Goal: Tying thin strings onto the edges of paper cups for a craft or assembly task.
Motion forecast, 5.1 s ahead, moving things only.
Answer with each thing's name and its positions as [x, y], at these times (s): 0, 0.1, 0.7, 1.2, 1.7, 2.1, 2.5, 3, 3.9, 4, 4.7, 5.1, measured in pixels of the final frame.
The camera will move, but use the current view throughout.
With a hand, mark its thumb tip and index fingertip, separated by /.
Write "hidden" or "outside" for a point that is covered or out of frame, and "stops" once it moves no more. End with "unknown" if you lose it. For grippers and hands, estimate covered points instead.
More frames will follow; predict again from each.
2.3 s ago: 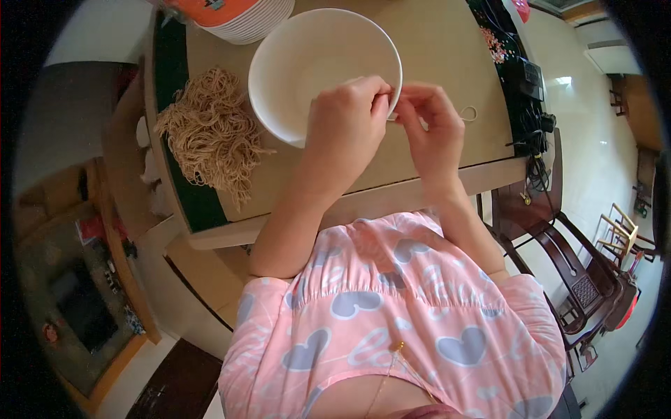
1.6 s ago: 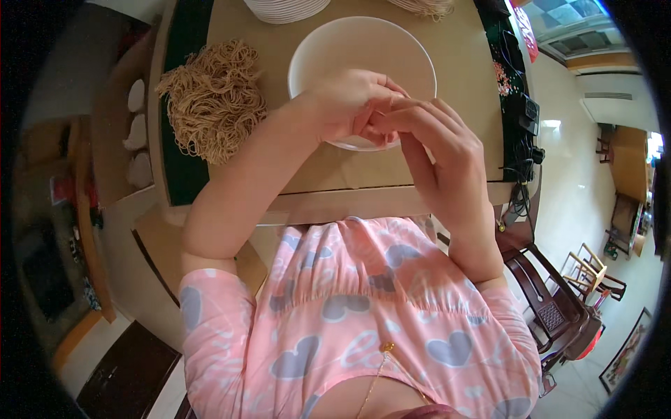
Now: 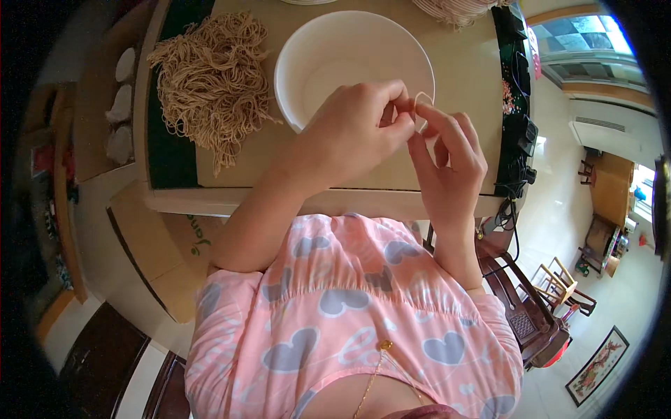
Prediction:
paper cup with white inside and orange print: [353, 80] [353, 79] [345, 100] [354, 100] [351, 91] [365, 95] [363, 95] [371, 99] [375, 101] [376, 101] [383, 106] [368, 98]
thin tan string: [421, 98] [415, 97] [400, 123] [311, 181] [429, 113] [430, 116] [421, 116] [420, 128] [422, 134] [422, 134] [422, 144] [439, 133]
left hand: [402, 113]/[397, 116] [397, 116]/[391, 116] [386, 119]/[397, 88] [421, 104]/[415, 109] [421, 103]/[418, 111] [427, 109]/[424, 125] [432, 108]/[421, 132] [436, 117]/[416, 127] [434, 126]/[427, 141] [432, 124]/[425, 140] [434, 141]/[426, 152] [434, 136]/[427, 135]
right hand: [415, 133]/[420, 106] [408, 127]/[414, 109] [409, 128]/[411, 123] [425, 133]/[431, 128] [438, 134]/[442, 127] [436, 123]/[439, 116] [432, 123]/[438, 119] [428, 136]/[432, 129] [421, 157]/[422, 146] [422, 156]/[422, 146] [421, 155]/[428, 146] [441, 140]/[456, 132]

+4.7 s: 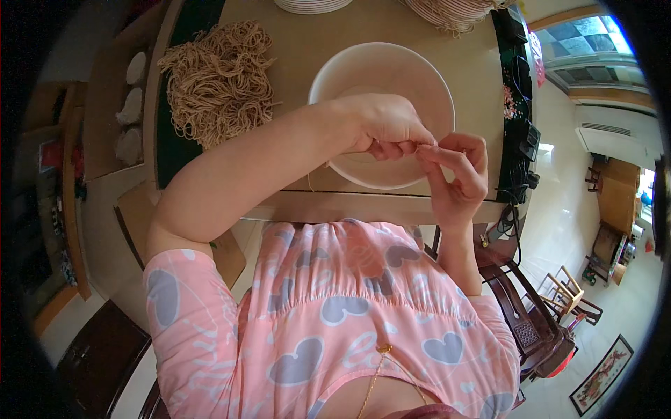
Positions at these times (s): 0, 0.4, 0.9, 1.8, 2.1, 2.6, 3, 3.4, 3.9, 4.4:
paper cup with white inside and orange print: [381, 111] [366, 104] [357, 102] [362, 103] [363, 103] [364, 102] [364, 102] [357, 103] stops
thin tan string: [419, 148] [435, 137] [405, 143] [400, 137] [398, 139] [415, 141] [398, 142] [396, 139] [396, 141] [407, 144]
left hand: [432, 145]/[423, 156] [430, 140]/[424, 139] [413, 151]/[413, 145] [407, 144]/[403, 138] [405, 144]/[401, 139] [402, 144]/[406, 139] [404, 144]/[405, 139] [395, 140]/[394, 137] [400, 146]/[402, 138] [399, 142]/[392, 147]
right hand: [418, 158]/[424, 150] [438, 144]/[453, 136] [428, 141]/[459, 128] [418, 147]/[449, 119] [421, 144]/[447, 123] [419, 144]/[444, 122] [420, 144]/[443, 120] [412, 153]/[422, 140] [415, 150]/[421, 145] [422, 150]/[431, 143]

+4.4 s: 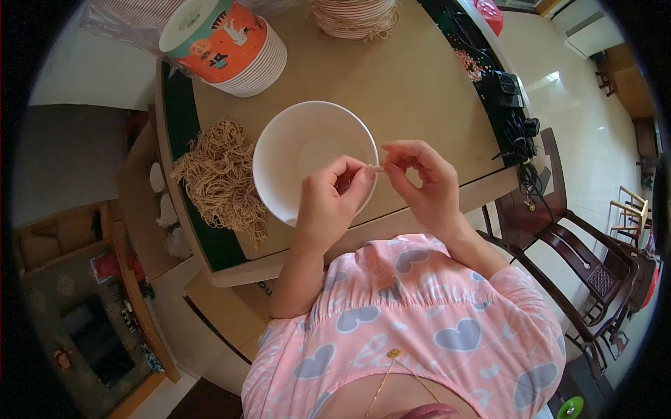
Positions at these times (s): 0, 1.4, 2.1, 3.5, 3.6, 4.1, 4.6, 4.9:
paper cup with white inside and orange print: [315, 160] [325, 157] [321, 157] [321, 155] [320, 155] [323, 153] stops
left hand: [366, 170]/[364, 176] [373, 174]/[378, 175] [376, 182]/[375, 176] [364, 174]/[362, 170] [364, 173]/[363, 168] [367, 178]/[366, 170] [362, 172]/[361, 167] [357, 171]/[356, 168]
right hand: [387, 168]/[389, 158] [374, 199]/[373, 194] [385, 166]/[402, 142] [383, 173]/[387, 139] [382, 172]/[385, 139] [383, 170]/[390, 135] [379, 171]/[384, 139] [380, 174]/[379, 140]

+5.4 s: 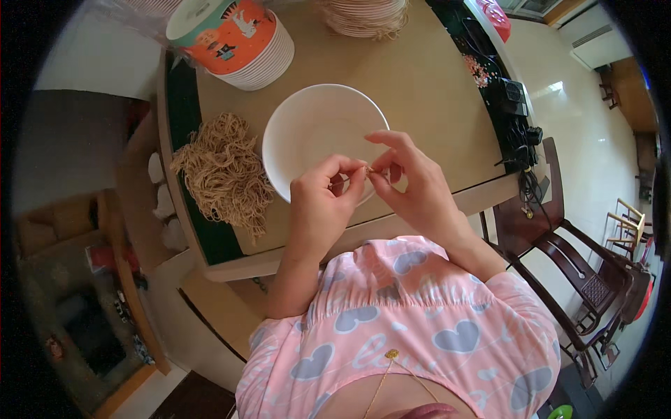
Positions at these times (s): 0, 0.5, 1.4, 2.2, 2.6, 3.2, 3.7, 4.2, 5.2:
paper cup with white inside and orange print: [325, 146] [324, 150] [320, 152] [318, 154] [316, 157] [313, 157] [311, 158] [307, 156] [309, 148]
thin tan string: [367, 171] [369, 171] [363, 168] [365, 171] [360, 173] [358, 171] [359, 169] [369, 179] [310, 146]
left hand: [357, 171]/[357, 167] [358, 170]/[358, 165] [356, 173]/[352, 170] [359, 179]/[354, 175] [348, 177]/[347, 156] [352, 182]/[349, 169] [346, 171]/[343, 167] [356, 186]/[351, 185] [275, 141]/[269, 140]
right hand: [376, 178]/[372, 142] [376, 178]/[380, 163] [375, 174]/[376, 167] [377, 174]/[378, 168] [374, 176]/[376, 171] [373, 175]/[377, 171] [372, 176]/[374, 173] [382, 172]/[379, 164] [368, 174]/[375, 155]

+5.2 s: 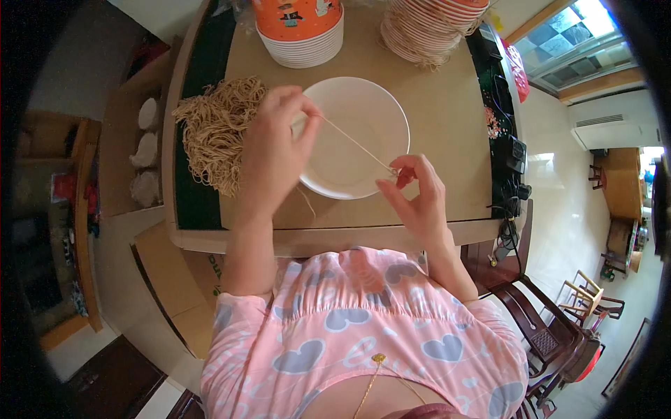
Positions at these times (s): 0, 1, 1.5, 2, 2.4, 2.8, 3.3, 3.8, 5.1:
paper cup with white inside and orange print: [350, 137] [388, 108] [379, 119] [378, 110] [379, 103] [379, 103] [379, 103] [364, 97] [381, 107]
thin tan string: [348, 137] [387, 138] [374, 136] [392, 168] [379, 191] [373, 189] [359, 128] [390, 137] [412, 138]
left hand: [317, 119]/[311, 117] [381, 184]/[390, 178] [370, 182]/[380, 173] [381, 174]/[388, 167] [373, 178]/[376, 174] [378, 185]/[379, 166] [382, 183]/[380, 174] [376, 132]/[379, 124] [399, 153]/[405, 135]
right hand: [385, 181]/[398, 165] [366, 207]/[361, 190] [406, 174]/[402, 167] [482, 150]/[481, 139] [438, 166]/[435, 163] [403, 181]/[403, 181] [390, 184]/[392, 180] [393, 148]/[402, 143] [415, 150]/[425, 147]

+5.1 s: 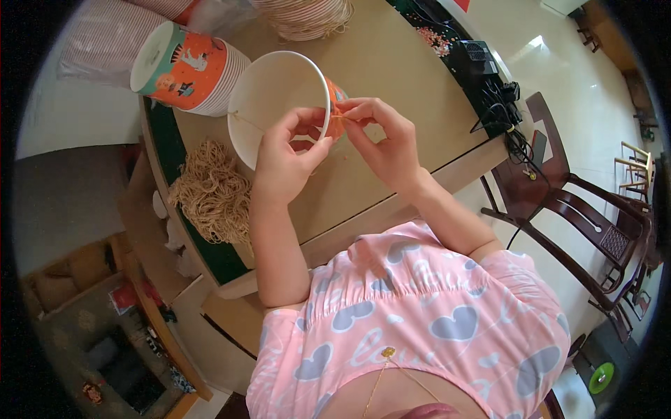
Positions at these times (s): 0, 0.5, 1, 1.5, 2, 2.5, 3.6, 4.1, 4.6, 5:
paper cup with white inside and orange print: [285, 110] [285, 109] [294, 120] [294, 131] [295, 143] [294, 146] [296, 147] [296, 145] [303, 154] [304, 154]
thin tan string: [333, 116] [336, 118] [353, 118] [337, 124] [343, 130] [341, 119] [347, 128] [341, 143] [348, 146] [359, 144]
left hand: [331, 138]/[328, 117] [336, 134]/[333, 112] [344, 121]/[345, 122] [334, 124]/[336, 121] [344, 129]/[346, 124] [329, 125]/[335, 123] [339, 124]/[348, 140] [341, 134]/[352, 153] [350, 134]/[357, 153] [355, 134]/[360, 147]
right hand: [343, 125]/[350, 117] [345, 123]/[348, 116] [357, 122]/[358, 111] [354, 130]/[346, 110] [353, 135]/[347, 119] [349, 136]/[346, 131] [364, 139]/[358, 132] [359, 135]/[354, 132] [360, 145]/[355, 140] [361, 153]/[357, 149]

